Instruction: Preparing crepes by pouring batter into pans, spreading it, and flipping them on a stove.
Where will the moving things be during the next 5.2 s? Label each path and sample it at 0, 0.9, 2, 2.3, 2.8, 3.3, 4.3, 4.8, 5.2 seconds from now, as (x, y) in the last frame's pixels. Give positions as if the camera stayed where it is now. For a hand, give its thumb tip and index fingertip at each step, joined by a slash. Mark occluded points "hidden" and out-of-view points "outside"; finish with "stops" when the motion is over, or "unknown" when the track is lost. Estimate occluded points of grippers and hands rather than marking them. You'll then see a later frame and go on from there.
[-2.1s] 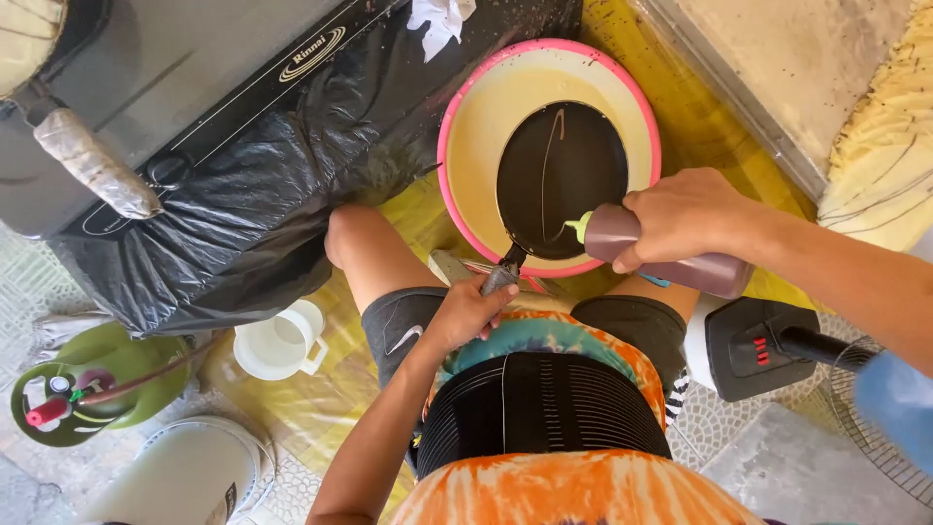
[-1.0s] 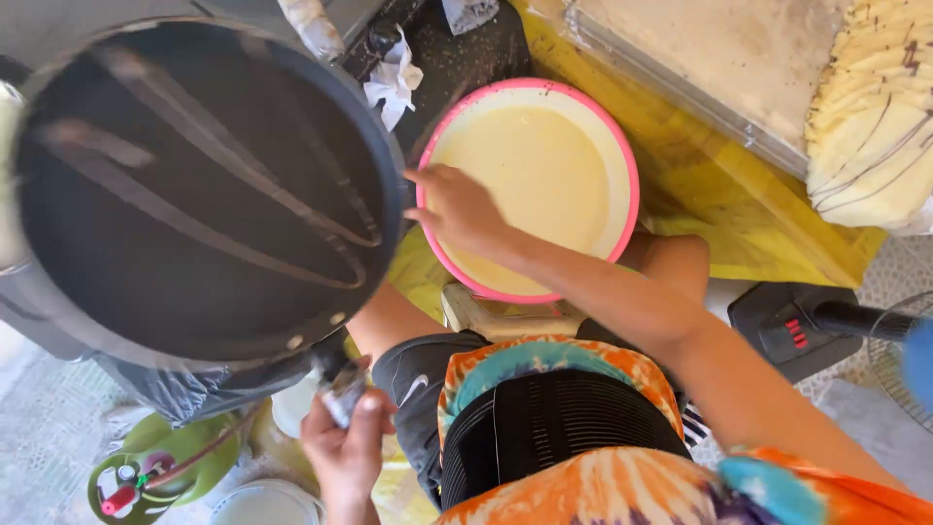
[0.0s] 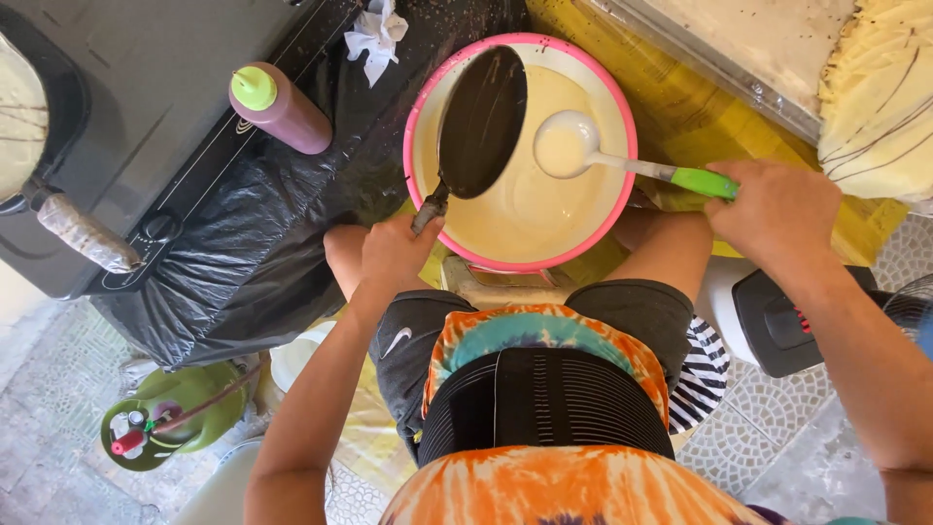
black frying pan with wrapped handle: (481, 122) (451, 91) (585, 130) (593, 110) (506, 112) (561, 129) (501, 128) (457, 140) outside
ladle with green handle: (630, 165) (566, 100) (680, 120) (671, 141) (642, 152) (596, 225) (608, 260) stops
left hand: (437, 224)/(417, 241) (451, 236)/(468, 252) (517, 261)/(507, 275) (522, 258)/(516, 271) (441, 220)/(410, 231) (456, 219)/(422, 232) (454, 233)/(433, 244) (457, 256)/(444, 277) (391, 121)/(411, 152)
right hand: (719, 200)/(721, 169) (675, 165)/(659, 122) (761, 212)/(772, 162) (768, 234)/(772, 188) (694, 211)/(707, 185) (623, 248)/(627, 247) (499, 163)/(492, 137) outside outside

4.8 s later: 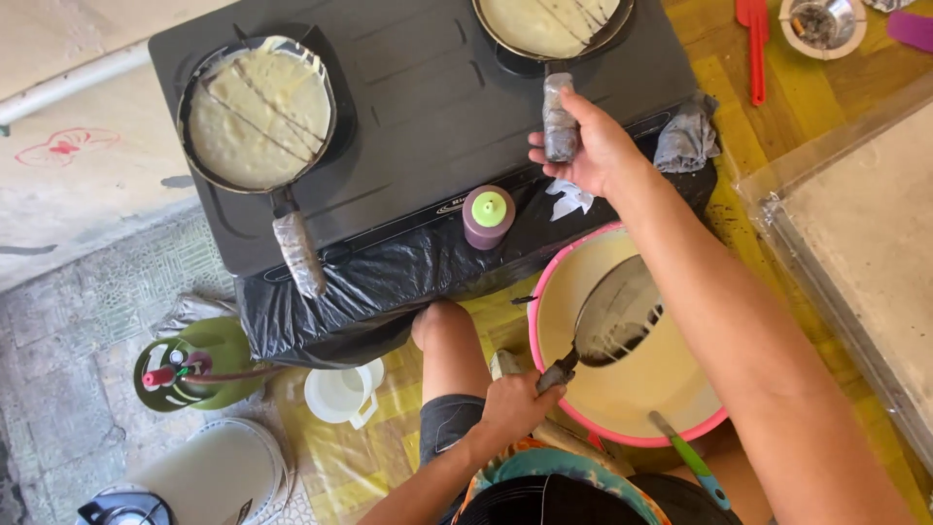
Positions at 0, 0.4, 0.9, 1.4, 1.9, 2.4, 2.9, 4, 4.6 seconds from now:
black frying pan with wrapped handle: (620, 311) (645, 168) outside (547, 128) stops
black frying pan with wrapped handle: (554, 20) (728, 27) (891, 339) outside outside (549, 168) (311, 293) (656, 337) (269, 186)
chocolate squeeze bottle with green cap: (488, 217) (488, 217) (488, 217) (488, 217) (488, 217) (475, 222) (462, 227) (765, 467) (499, 217)
left hand: (557, 391)/(532, 399) (586, 279)/(583, 305) (565, 94)/(569, 121) (510, 290)/(546, 336) (568, 355)/(581, 380) (666, 451)/(654, 395) (372, 478)/(371, 471) (572, 430)/(560, 441) (359, 431)/(359, 417)
right hand: (567, 89)/(545, 112) (782, 141)/(738, 142) outside/(862, 488) outside outside (719, 409)/(645, 414) (434, 253)/(478, 210) (717, 466)/(762, 430) (479, 251)/(511, 200)

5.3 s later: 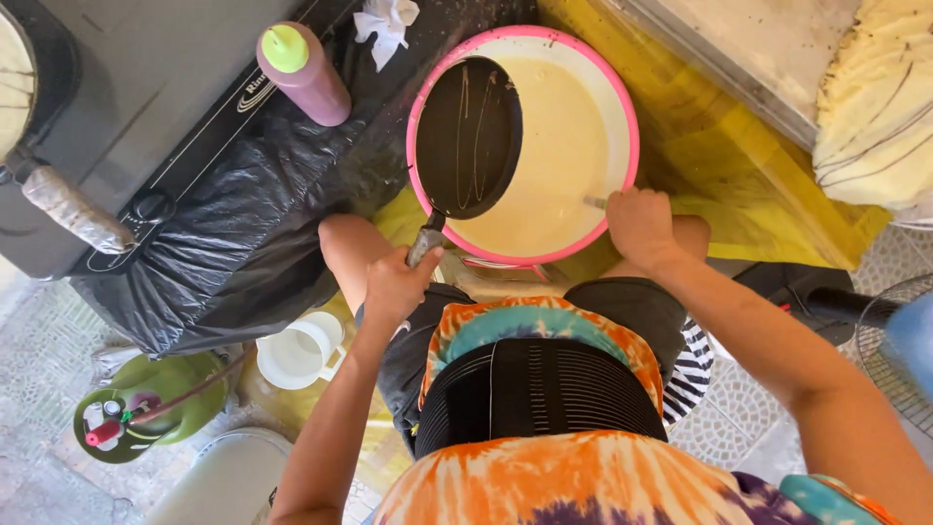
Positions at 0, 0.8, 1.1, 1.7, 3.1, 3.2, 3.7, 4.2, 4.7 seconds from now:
black frying pan with wrapped handle: (468, 139) (488, 109) (460, 96) (475, 57) (551, 109) (564, 106) (525, 96) (547, 102) (540, 126)
ladle with green handle: (598, 203) (596, 144) (594, 113) (609, 108) (674, 125) (666, 128) (663, 150) (607, 219) (596, 237)
left hand: (442, 254)/(420, 282) (441, 199)/(439, 228) (428, 188)/(431, 218) (476, 213)/(480, 221) (497, 221)/(490, 237) (505, 223)/(497, 240) (459, 207)/(425, 216) (466, 208)/(431, 222) (452, 223)/(440, 225)
right hand: (621, 208)/(624, 210) (664, 184)/(669, 148) (657, 160)/(662, 124) (689, 183)/(692, 136) (705, 189)/(729, 159) (692, 191)/(713, 157) (690, 204)/(708, 180) (631, 241)/(631, 252) (603, 250)/(613, 243)

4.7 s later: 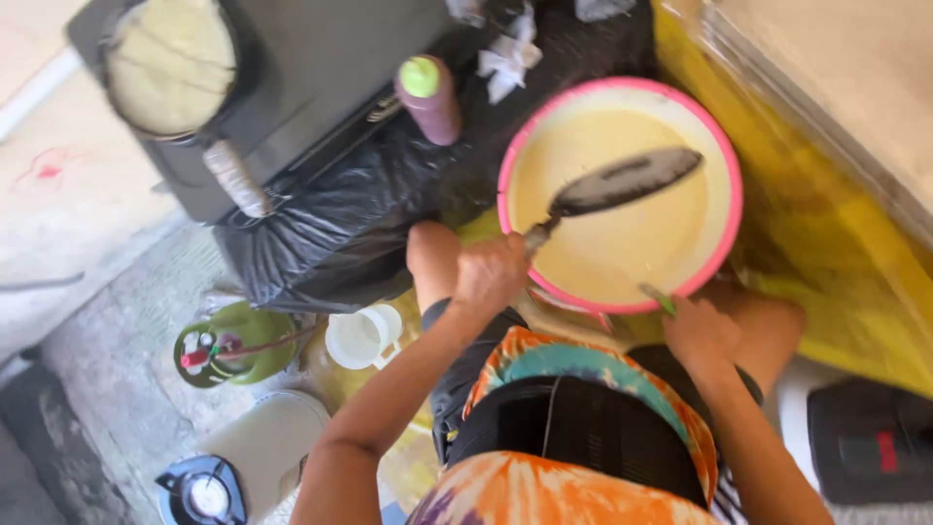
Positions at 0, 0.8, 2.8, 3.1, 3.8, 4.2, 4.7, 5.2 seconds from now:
black frying pan with wrapped handle: (627, 181) (562, 183) hidden hidden hidden (173, 118) stops
black frying pan with wrapped handle: (168, 61) (168, 61) outside outside (213, 181) (376, 190) (582, 214) (582, 196)
chocolate squeeze bottle with green cap: (429, 99) (429, 99) (429, 99) (429, 99) (429, 99) (470, 116) (650, 224) (705, 243)
ladle with green handle: (660, 299) hidden (651, 325) stops
left hand: (521, 250)/(509, 250) (511, 215)/(507, 221) unknown
right hand: (664, 314)/(677, 310) (246, 212)/(300, 187) outside outside (459, 194)/(486, 149) (461, 144)/(476, 79) (621, 257)/(658, 205) (664, 247)/(718, 210)

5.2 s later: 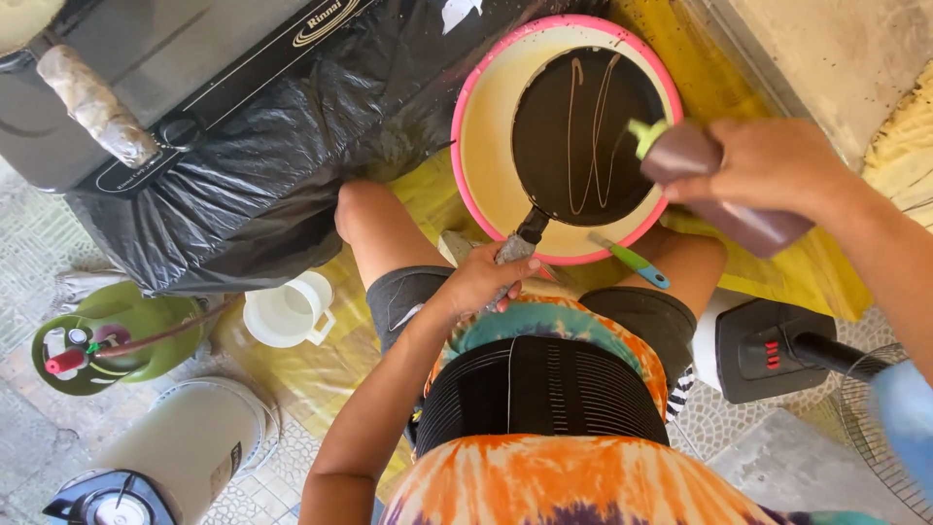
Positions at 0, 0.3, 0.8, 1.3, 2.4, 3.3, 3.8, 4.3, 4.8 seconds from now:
black frying pan with wrapped handle: (589, 136) (407, 58) outside (569, 125) (558, 81) (652, 99) (683, 146) (707, 108) (618, 112)
chocolate squeeze bottle with green cap: (722, 187) (626, 38) (494, 34) (377, 29) stops
ladle with green handle: (628, 260) (628, 260) (633, 239) (638, 220) (760, 120) (775, 136) (791, 145) (828, 183) (709, 197)
left hand: (537, 263)/(527, 272) (420, 258)/(421, 269) (371, 311)/(373, 285) (511, 244)/(483, 269) (492, 169)/(489, 195) (564, 174)/(558, 207) (579, 241)/(558, 252) (592, 256)/(584, 255) (515, 209)/(488, 205)
right hand: (674, 192)/(722, 152) (589, 77)/outside (436, 114)/(455, 31) (649, 231)/(653, 234) (771, 194)/(781, 154) (779, 216)/(801, 170) (783, 226)/(810, 189) (853, 263)/(876, 226) (733, 250)/(740, 227)

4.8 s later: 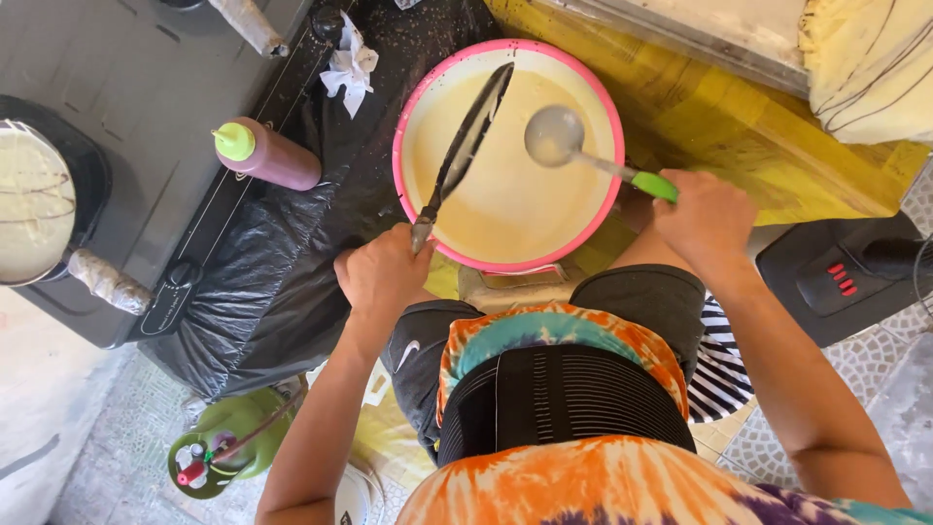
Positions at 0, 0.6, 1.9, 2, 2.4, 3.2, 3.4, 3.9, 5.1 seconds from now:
black frying pan with wrapped handle: (248, 25) (248, 25) outside outside outside outside outside outside (424, 172)
black frying pan with wrapped handle: (474, 131) (504, 137) (444, 173) (430, 147) outside outside outside outside hidden
chocolate squeeze bottle with green cap: (270, 155) (270, 155) (270, 155) (270, 155) (270, 155) (270, 155) (270, 155) (270, 155) (521, 204)
ladle with green handle: (605, 166) (579, 212) (601, 239) stops
left hand: (429, 245)/(403, 250) (436, 234)/(410, 249) (454, 272)/(457, 284) (441, 256)/(449, 266) (235, 30)/(269, 49) (362, 216)/(419, 245) (371, 236)/(418, 257) (579, 183)/(584, 165) (431, 294)/(433, 321)
right hand: (664, 204)/(668, 178) (606, 231)/(606, 230) outside/(199, 25) outside/(187, 2) outside outside outside (803, 9)/(778, 14) (495, 236)/(507, 176)

